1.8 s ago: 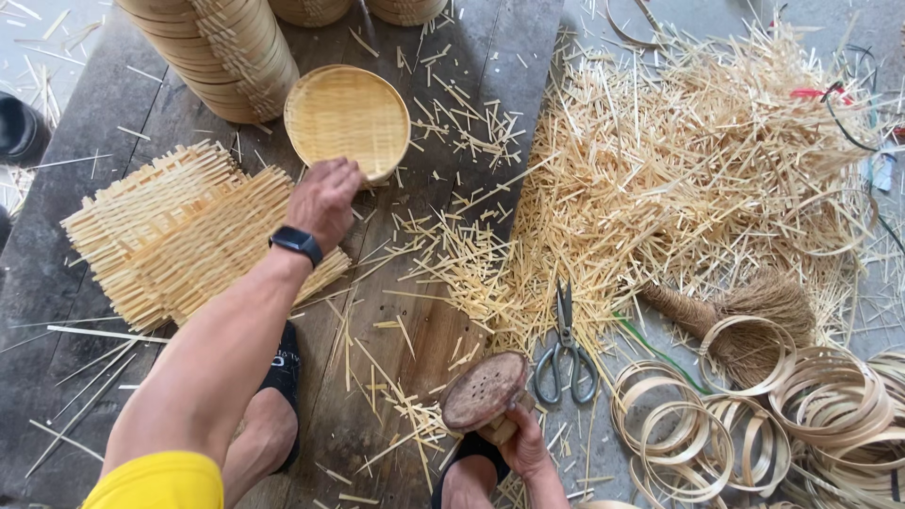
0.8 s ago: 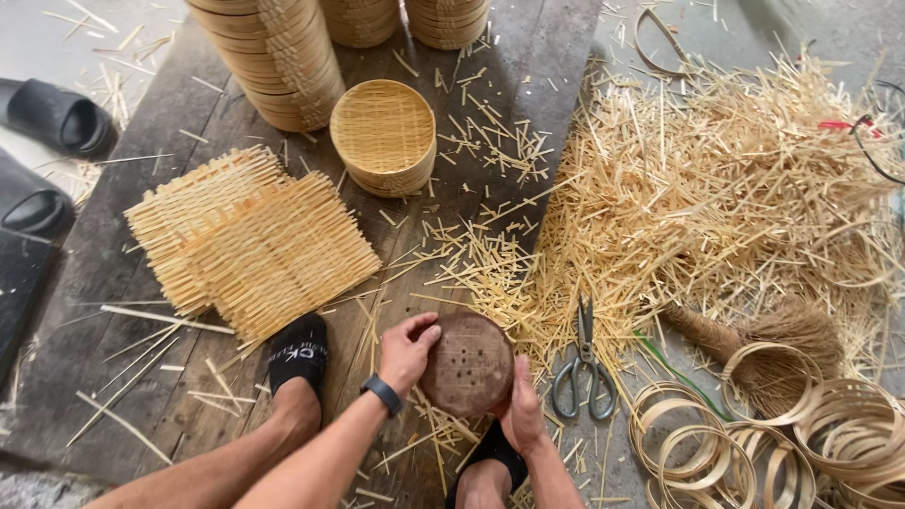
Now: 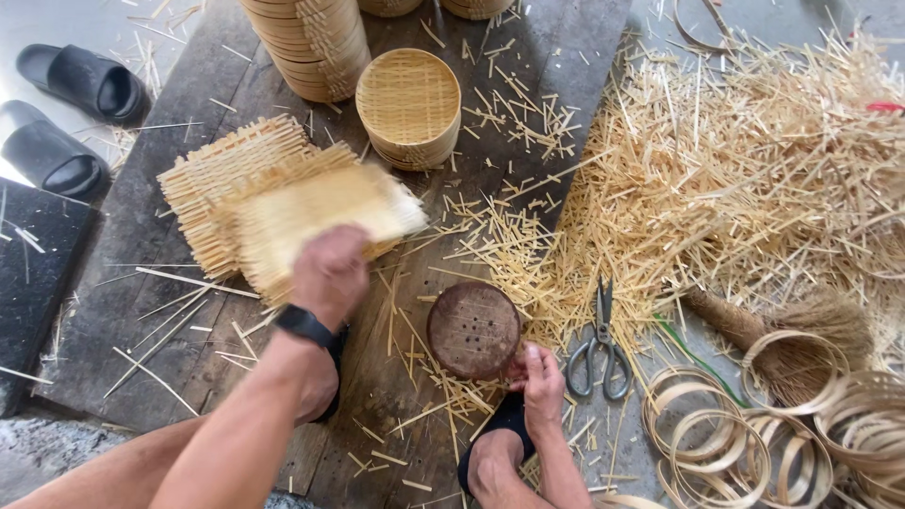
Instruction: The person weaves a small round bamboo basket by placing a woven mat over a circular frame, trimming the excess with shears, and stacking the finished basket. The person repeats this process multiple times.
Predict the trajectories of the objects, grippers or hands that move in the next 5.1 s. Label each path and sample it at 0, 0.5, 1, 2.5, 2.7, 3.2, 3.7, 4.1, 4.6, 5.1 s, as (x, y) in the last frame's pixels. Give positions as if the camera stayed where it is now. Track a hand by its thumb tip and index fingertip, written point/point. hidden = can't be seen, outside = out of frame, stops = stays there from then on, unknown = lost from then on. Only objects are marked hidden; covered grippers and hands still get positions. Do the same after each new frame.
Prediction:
woven bamboo mat: (325, 223) (481, 337) (481, 323) (499, 313) stops
thin bamboo ring: hidden hidden hidden outside outside (544, 377) (530, 395) (526, 362) (491, 323) (500, 310)
left hand: (342, 248)/(349, 267) (444, 347)/(430, 300) (438, 317)/(422, 294) (603, 393)/(593, 430) (568, 340)/(524, 413) (483, 275)/(508, 296) (494, 287)/(468, 326) (474, 268)/(459, 305) (452, 292)/(448, 284) (457, 284)/(450, 272)
right hand: (532, 345)/(519, 344) (512, 349)/(517, 341) (558, 340)/(569, 335) (606, 463)/(623, 445) (560, 426)/(567, 417) (693, 356)/(638, 355) (622, 341)/(621, 390) (630, 332)/(605, 361) (540, 337)/(547, 327) (549, 321)/(551, 315)

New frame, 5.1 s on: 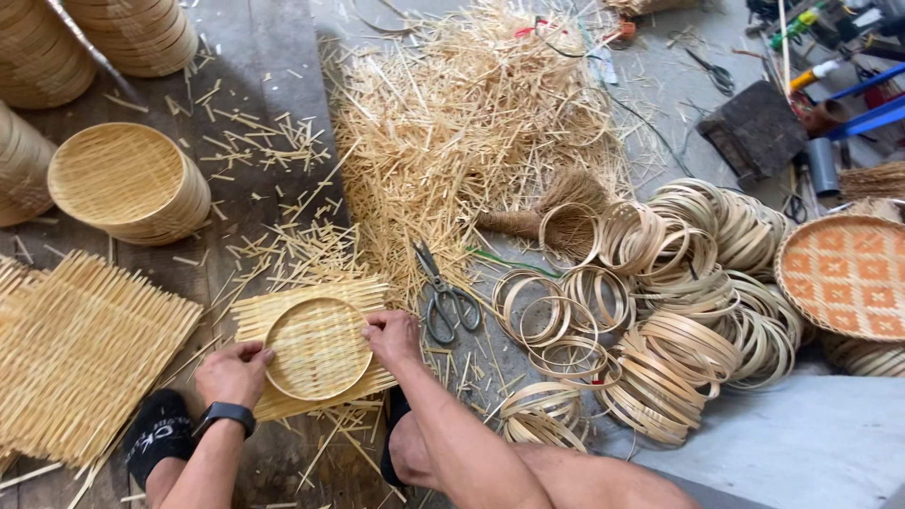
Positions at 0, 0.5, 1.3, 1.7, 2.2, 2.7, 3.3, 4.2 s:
woven bamboo mat: (315, 346) (315, 346) (315, 346) (304, 356) (303, 364) (311, 356) stops
thin bamboo ring: (318, 348) (327, 346) (317, 350) (310, 367) (310, 367) (313, 360) stops
metal shears: (441, 291) (441, 291) (441, 291) (441, 291) (441, 291) (441, 291) (441, 291) (439, 357)
left hand: (267, 351)/(255, 345) (278, 349)/(269, 344) (264, 359)/(259, 356) (300, 319)/(301, 307) (292, 316)/(299, 315) (295, 301)/(299, 308) (311, 394)/(331, 374) (347, 376)/(316, 322)
right hand: (365, 330)/(364, 323) (373, 328)/(373, 320) (363, 325)/(367, 317) (296, 418)/(283, 342) (301, 350)/(300, 322) (309, 300)/(326, 318) (479, 333)/(491, 333) (438, 392)/(437, 373)

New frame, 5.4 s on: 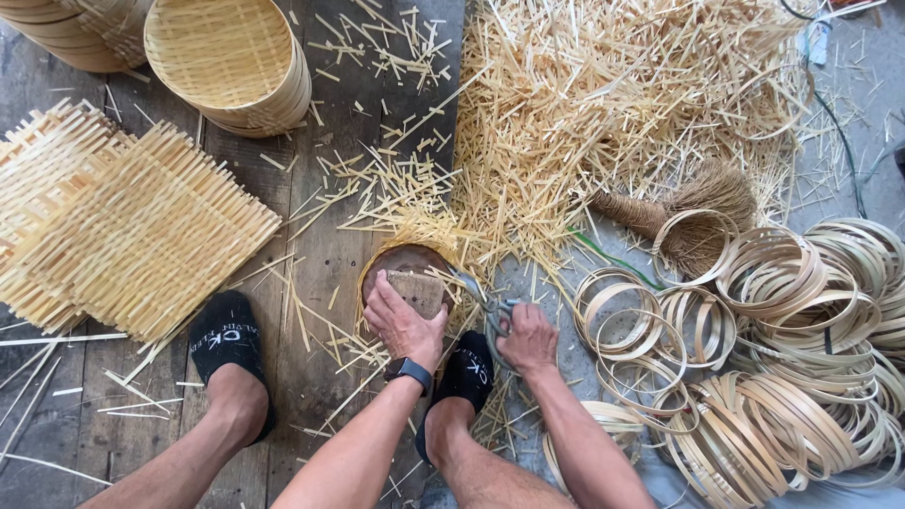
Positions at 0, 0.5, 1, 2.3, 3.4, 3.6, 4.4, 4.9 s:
round wooden mold with block handle: (412, 287) (417, 291) (402, 292) (400, 293) (384, 302) (395, 303) (408, 315) (397, 316)
woven bamboo mat: (410, 287) (416, 292) (407, 293) (402, 294) (387, 301) (396, 302) (407, 315) hidden
thin bamboo ring: (410, 287) (416, 292) (406, 293) (401, 294) (387, 300) (396, 301) (407, 314) (395, 308)
metal shears: (489, 307) (486, 288) (478, 285) (467, 285) (472, 292) (460, 286) (463, 290) (519, 265)
left hand: (445, 309)/(377, 271) (436, 328)/(407, 257) (405, 333)/(419, 254) (406, 327)/(406, 262) (414, 333)/(377, 263) (406, 342)/(393, 271) (409, 352)/(416, 277) (377, 264)/(361, 255)
right hand: (502, 319)/(514, 317) (501, 308)/(513, 301) (505, 295)/(511, 288) (485, 301)/(501, 288) (489, 303)/(505, 292) (481, 298)/(493, 290) (483, 308)/(497, 288) (505, 304)/(531, 277)

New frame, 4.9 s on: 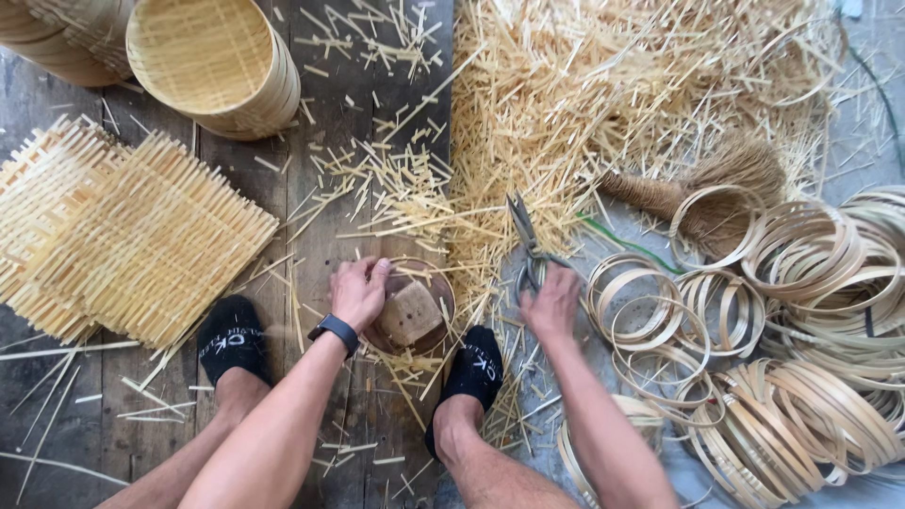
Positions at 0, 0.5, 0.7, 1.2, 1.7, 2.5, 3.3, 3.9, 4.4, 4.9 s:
round wooden mold with block handle: (409, 310) (409, 310) (409, 310) (418, 320) (413, 298) (437, 313) (453, 346) (457, 339) (444, 331) (406, 302)
woven bamboo mat: hidden hidden hidden hidden hidden (417, 324) (360, 284) (157, 35) (179, 28) (179, 28)
thin bamboo ring: (407, 305) (425, 307) (423, 309) (421, 320) (413, 300) (419, 312) (368, 280) (186, 41) (172, 42) (172, 42)
left hand: (386, 264)/(371, 255) (421, 258)/(407, 259) (374, 250)/(366, 245) (381, 318)/(371, 311) (394, 330)/(400, 331) (400, 287)/(408, 281) (336, 337)/(366, 307) (189, 108)/(218, 100) (324, 209)/(300, 172) (276, 282)/(268, 247)
right hand: (520, 295)/(546, 266) (453, 288)/(456, 288) (486, 282)/(479, 282) (462, 315)/(462, 314) (453, 315)/(452, 318) (428, 346)/(451, 305) (482, 361)/(468, 327) (488, 353)/(475, 325) (476, 345)/(448, 313) (430, 315)/(422, 322)

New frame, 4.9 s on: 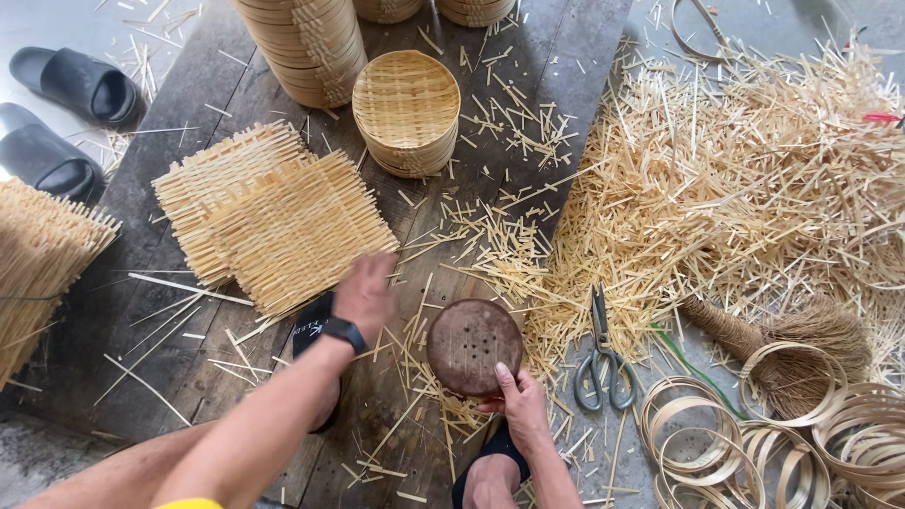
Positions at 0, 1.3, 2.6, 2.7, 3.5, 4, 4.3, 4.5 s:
woven bamboo mat: (301, 233) (476, 346) (516, 324) stops
thin bamboo ring: hidden hidden (620, 384) (656, 459) (600, 495) (586, 356) (557, 373) (547, 374)
left hand: (384, 288)/(391, 258) (432, 332)/(414, 307) (592, 323)/(597, 329) (607, 361)/(620, 370) (581, 331)/(561, 402) (514, 262)/(549, 286) (514, 282)/(511, 312) (508, 292)/(492, 321)
right hand: (503, 364)/(489, 368) (516, 370)/(521, 358) (757, 451)/(787, 404) (720, 457)/(769, 415) (574, 413)/(587, 404) (686, 351)/(664, 336) (661, 346)/(646, 384) (637, 338)/(644, 382)

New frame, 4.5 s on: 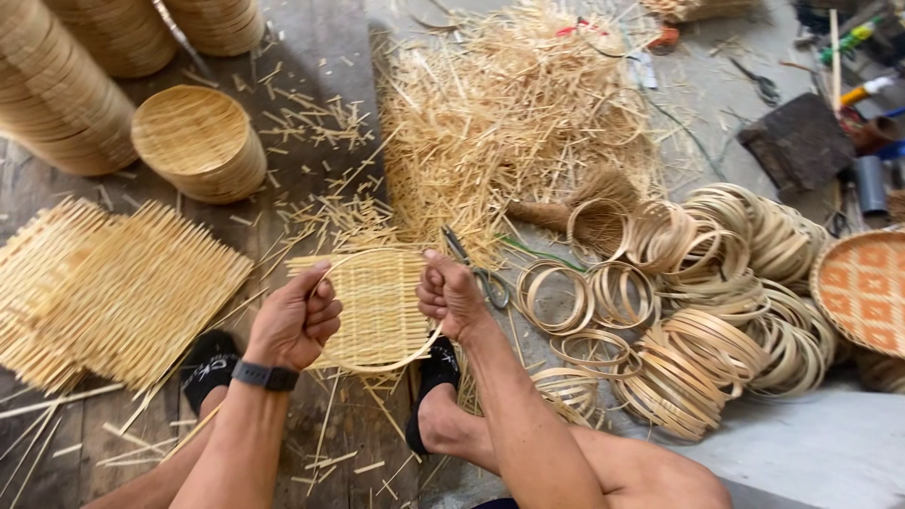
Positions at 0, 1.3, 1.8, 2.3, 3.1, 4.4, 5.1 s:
round wooden mold with block handle: hidden hidden hidden hidden hidden (372, 300) (357, 313)
metal shears: (475, 271) (475, 271) (475, 271) (475, 271) (475, 271) (475, 271) (501, 335)
thin bamboo ring: (379, 310) (360, 308) (359, 307) (361, 308) (364, 305) (371, 312) (354, 321)
left hand: (320, 265)/(316, 291) (316, 305)/(308, 299) (314, 307)/(308, 303) (317, 307)/(309, 303) (350, 270)/(354, 270) (372, 338)/(372, 327) (379, 337)/(341, 280)
right hand: (427, 250)/(446, 279) (403, 300)/(405, 293) (401, 296)/(405, 291) (404, 300)/(409, 295) (342, 348)/(338, 298) (519, 288)/(523, 286) (505, 347)/(502, 338)

